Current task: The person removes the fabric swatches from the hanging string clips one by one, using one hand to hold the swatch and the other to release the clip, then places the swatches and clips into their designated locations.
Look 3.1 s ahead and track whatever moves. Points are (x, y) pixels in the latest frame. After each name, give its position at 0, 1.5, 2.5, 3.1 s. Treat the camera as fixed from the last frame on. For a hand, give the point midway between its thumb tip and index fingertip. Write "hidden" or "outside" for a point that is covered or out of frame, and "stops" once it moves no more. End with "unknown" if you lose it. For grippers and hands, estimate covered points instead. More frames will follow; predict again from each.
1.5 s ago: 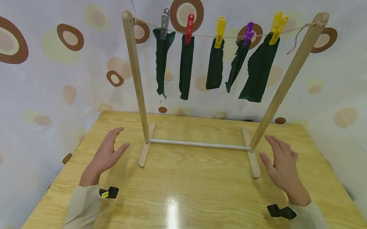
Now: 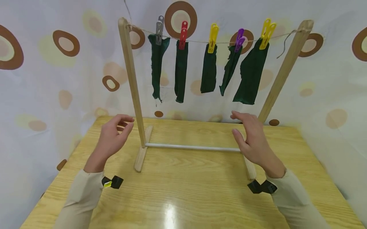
left hand: (139, 121) (156, 94) (163, 70) (167, 73)
right hand: (235, 120) (196, 81) (165, 36) (164, 24)

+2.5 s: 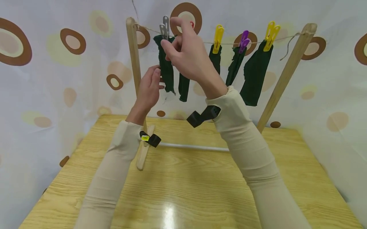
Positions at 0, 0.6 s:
right hand: (171, 36) (170, 25)

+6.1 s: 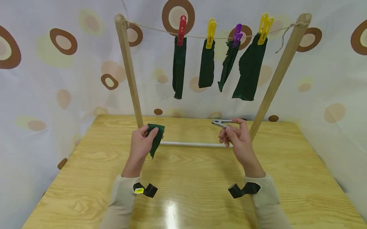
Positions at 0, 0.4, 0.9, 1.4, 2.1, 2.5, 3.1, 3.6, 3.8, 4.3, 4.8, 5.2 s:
gray clothespin: (222, 123) (230, 136) (234, 151) (229, 164) (229, 166) (230, 165) (227, 166) stops
frayed dark green fabric swatch: (157, 139) (157, 147) (154, 149) (151, 161) (152, 167) stops
left hand: (164, 128) (163, 136) (161, 139) (159, 154) (160, 158) (156, 152) (158, 148) (160, 147) (159, 145) (161, 145) (165, 146) (168, 144)
right hand: (231, 125) (236, 137) (240, 150) (237, 161) (236, 162) (237, 161) (239, 156) (239, 154) (239, 154) (237, 154) (235, 151) (232, 148)

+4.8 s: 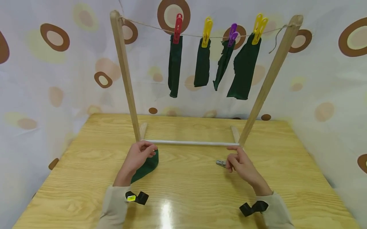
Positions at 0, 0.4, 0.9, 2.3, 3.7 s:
left hand: (161, 145) (163, 143) (165, 133) (168, 97) (182, 72)
right hand: (230, 150) (227, 147) (220, 136) (198, 108) (189, 44)

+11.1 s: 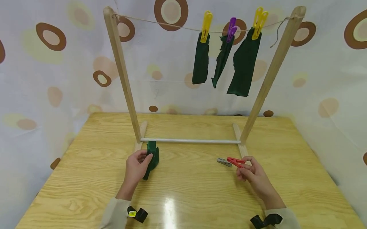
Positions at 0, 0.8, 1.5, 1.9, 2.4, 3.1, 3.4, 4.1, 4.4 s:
red clothespin: (236, 162) (230, 170) stops
left hand: (158, 153) (148, 158) (150, 159) (152, 158) (155, 157) (159, 146) (164, 143) (170, 126) (175, 117)
right hand: (242, 163) (236, 168) (237, 166) (239, 167) (236, 164) (237, 154) (233, 145) (233, 122) (235, 110)

